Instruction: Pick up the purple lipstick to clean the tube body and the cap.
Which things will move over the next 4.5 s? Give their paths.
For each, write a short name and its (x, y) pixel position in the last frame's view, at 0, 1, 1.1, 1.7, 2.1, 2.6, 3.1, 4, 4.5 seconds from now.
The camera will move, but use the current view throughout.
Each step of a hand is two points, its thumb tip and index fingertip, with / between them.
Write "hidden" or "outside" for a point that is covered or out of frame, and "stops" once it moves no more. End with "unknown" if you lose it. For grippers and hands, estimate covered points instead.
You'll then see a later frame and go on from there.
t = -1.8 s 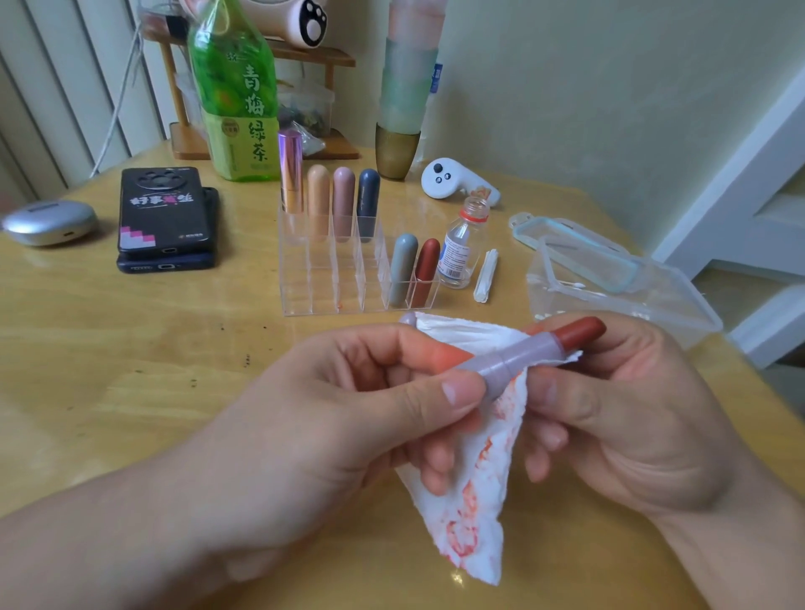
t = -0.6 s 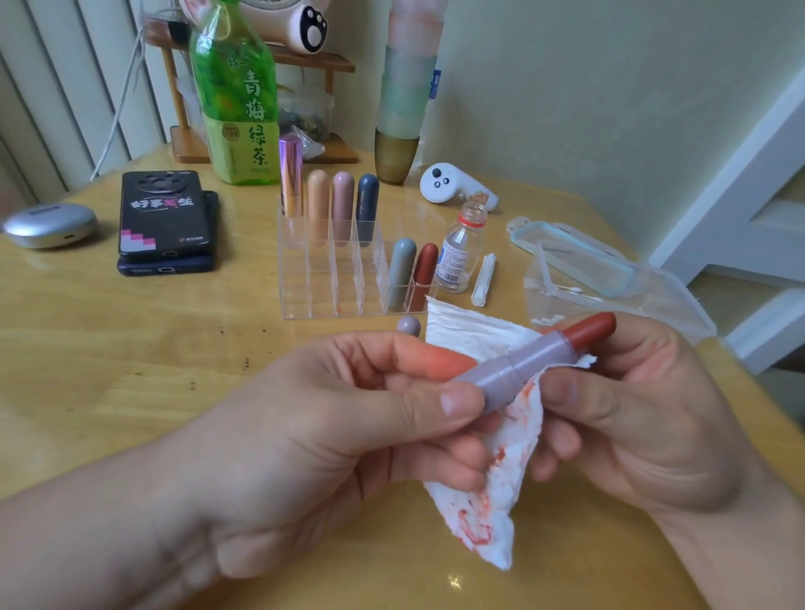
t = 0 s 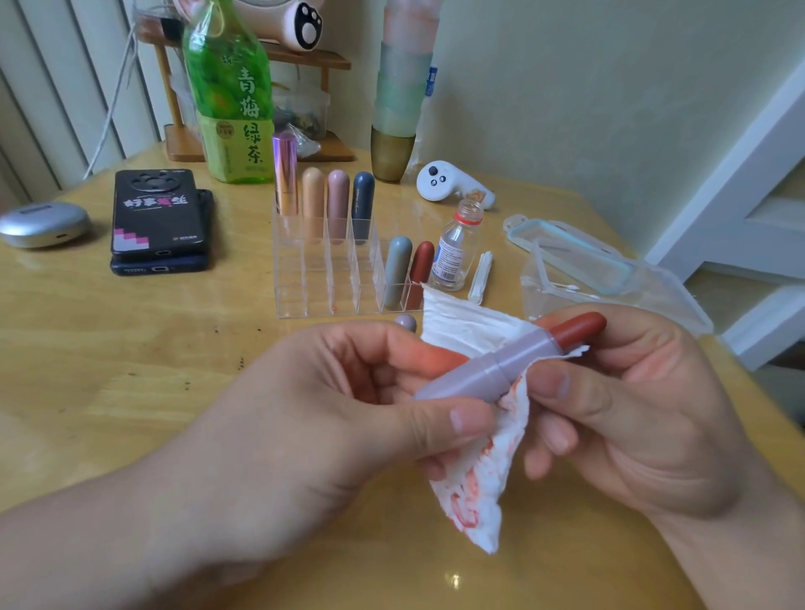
purple lipstick tube with red tip: (512, 360) (507, 366) (517, 368) (533, 375) (522, 372) (503, 349) (500, 332) (377, 269) (373, 316)
stained white tissue: (482, 434) (475, 441) (493, 434) (503, 448) (491, 443) (476, 446) (488, 426) (434, 492) (435, 487)
left hand: (486, 443)/(478, 404) (492, 438)/(469, 376) (482, 388)/(495, 396) (469, 397)/(482, 393) (478, 395)/(488, 401) (479, 420)/(468, 400) (464, 384)/(475, 395) (413, 323)/(390, 304) (387, 338)/(368, 336)
right hand: (541, 382)/(523, 352) (537, 392)/(521, 355) (547, 384)/(527, 351) (530, 425)/(529, 359) (542, 408)/(524, 355) (522, 382)/(495, 370) (522, 341)/(460, 380) (468, 427)/(467, 408) (444, 397)/(455, 352)

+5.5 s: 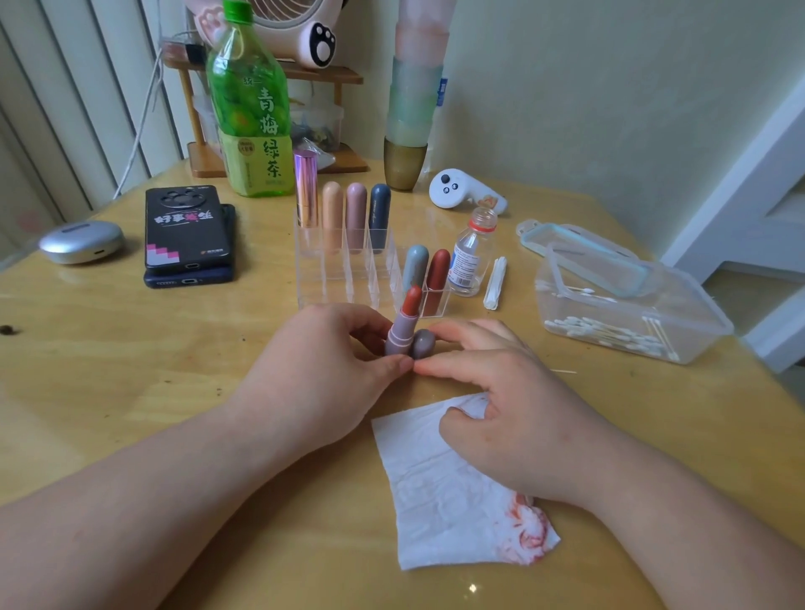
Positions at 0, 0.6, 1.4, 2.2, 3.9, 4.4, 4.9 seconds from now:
purple lipstick cap: (423, 343) (433, 337) (459, 390) (495, 448) (466, 374) stops
stained white tissue: (455, 487) (455, 487) (455, 487) (511, 526) hidden (540, 446) (531, 448)
left hand: (415, 347)/(397, 350) (410, 346)/(396, 346) (492, 432)/(478, 387) (512, 474)/(500, 433) (469, 353)/(493, 384) (467, 354)/(491, 382) (470, 355)/(476, 385)
right hand: (455, 408)/(395, 360) (473, 405)/(417, 351) (505, 437)/(476, 412) (519, 426)/(489, 354) unknown

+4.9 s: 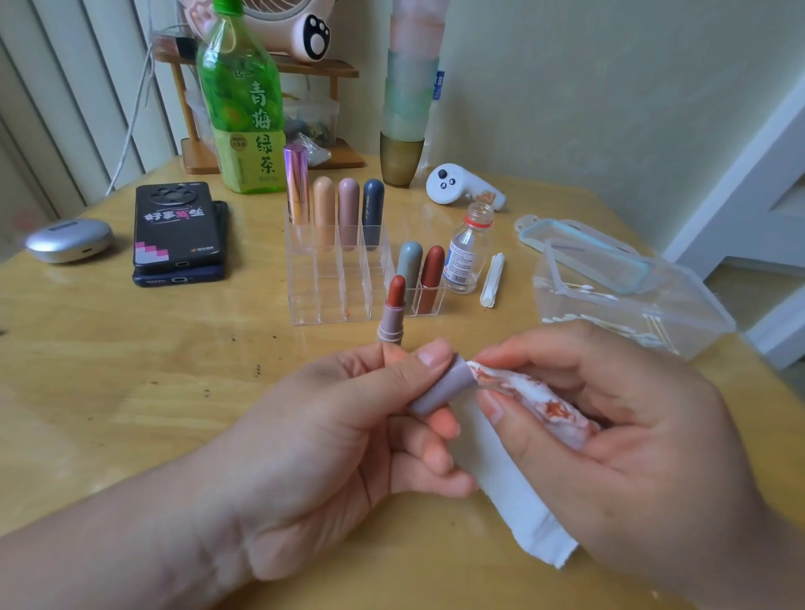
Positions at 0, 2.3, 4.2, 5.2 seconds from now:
stained white tissue: (523, 453) (527, 493) (521, 494) (514, 468)
left hand: (460, 356)/(467, 387) (484, 404)/(448, 410) (502, 407)/(447, 381) (465, 357)/(456, 466)
right hand: (479, 394)/(469, 355) (350, 350)/(380, 331) (467, 415)/(502, 378) (457, 413)/(499, 341)

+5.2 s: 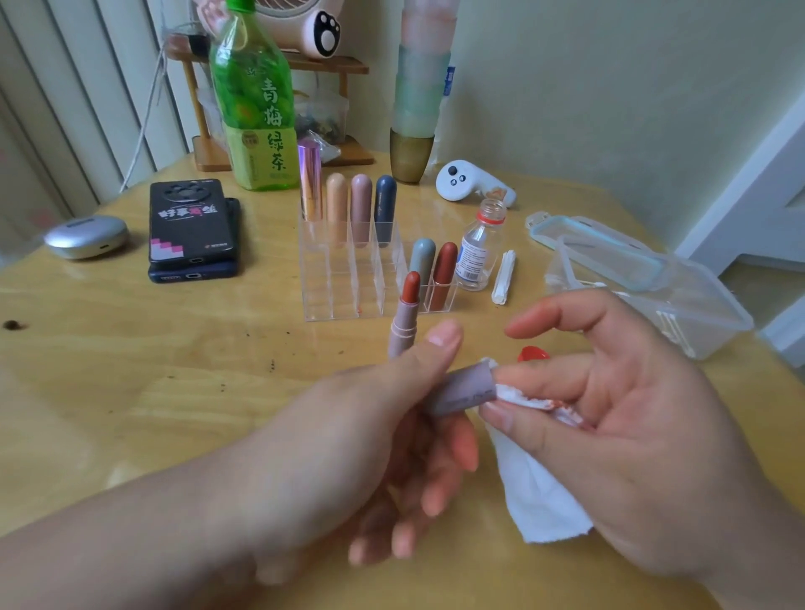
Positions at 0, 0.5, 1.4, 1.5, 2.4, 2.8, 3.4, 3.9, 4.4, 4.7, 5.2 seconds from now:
purple lipstick cap: (460, 389) (447, 386) (428, 383) (433, 397) (454, 377) (456, 383) (466, 384) (458, 377) (433, 365) (435, 364) (446, 375)
stained white tissue: (538, 463) (509, 460) (475, 457) (473, 470) stops
cotton swab: hidden hidden hidden hidden (553, 363) (548, 344) (558, 331) (567, 333) (564, 333) (559, 335) (561, 328)

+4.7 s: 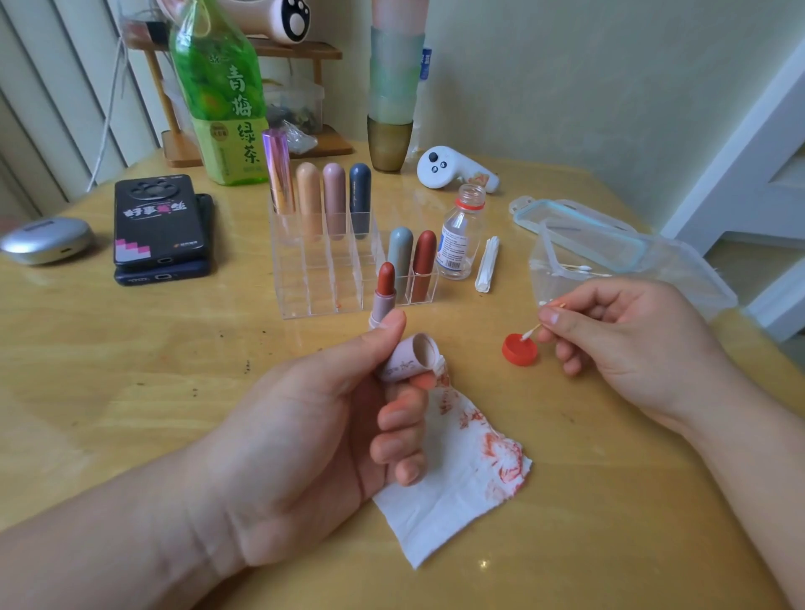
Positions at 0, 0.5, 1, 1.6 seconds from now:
purple lipstick cap: (409, 358) (420, 370) (410, 364) (414, 374)
cotton swab: (542, 322) (543, 315) (506, 331) (477, 361)
left hand: (417, 318)/(420, 384) (428, 359)/(448, 381) (414, 314)/(420, 372) (426, 321)/(438, 387)
right hand: (540, 313)/(546, 323) (543, 309)/(543, 312) (511, 338)/(510, 328) (480, 361)/(468, 352)

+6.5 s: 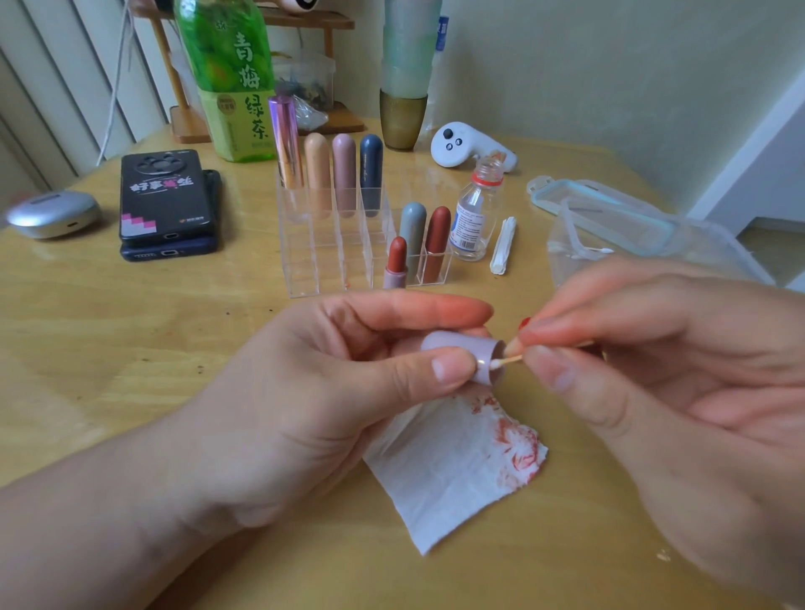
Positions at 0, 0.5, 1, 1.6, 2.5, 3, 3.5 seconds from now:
purple lipstick tube with red tip: (395, 275) (395, 275) (395, 275) (395, 275) (395, 275) (375, 229) (461, 315)
purple lipstick cap: (463, 353) (467, 381) (461, 395) (293, 235) (335, 320) stops
cotton swab: (538, 353) (542, 345) (540, 365) (607, 240) (557, 288) (548, 284) (551, 295)
left hand: (471, 394)/(483, 334) (486, 411)/(488, 367) (482, 431)/(465, 377) (355, 229)/(333, 229) (423, 331)/(382, 290) (404, 273)/(376, 262) (505, 394)/(508, 394)
right hand: (477, 575)/(493, 467) (528, 337)/(539, 329) (488, 376)/(498, 364) (631, 222)/(628, 239) (578, 269)/(569, 282) (581, 275)/(567, 286) (586, 295)/(564, 281)

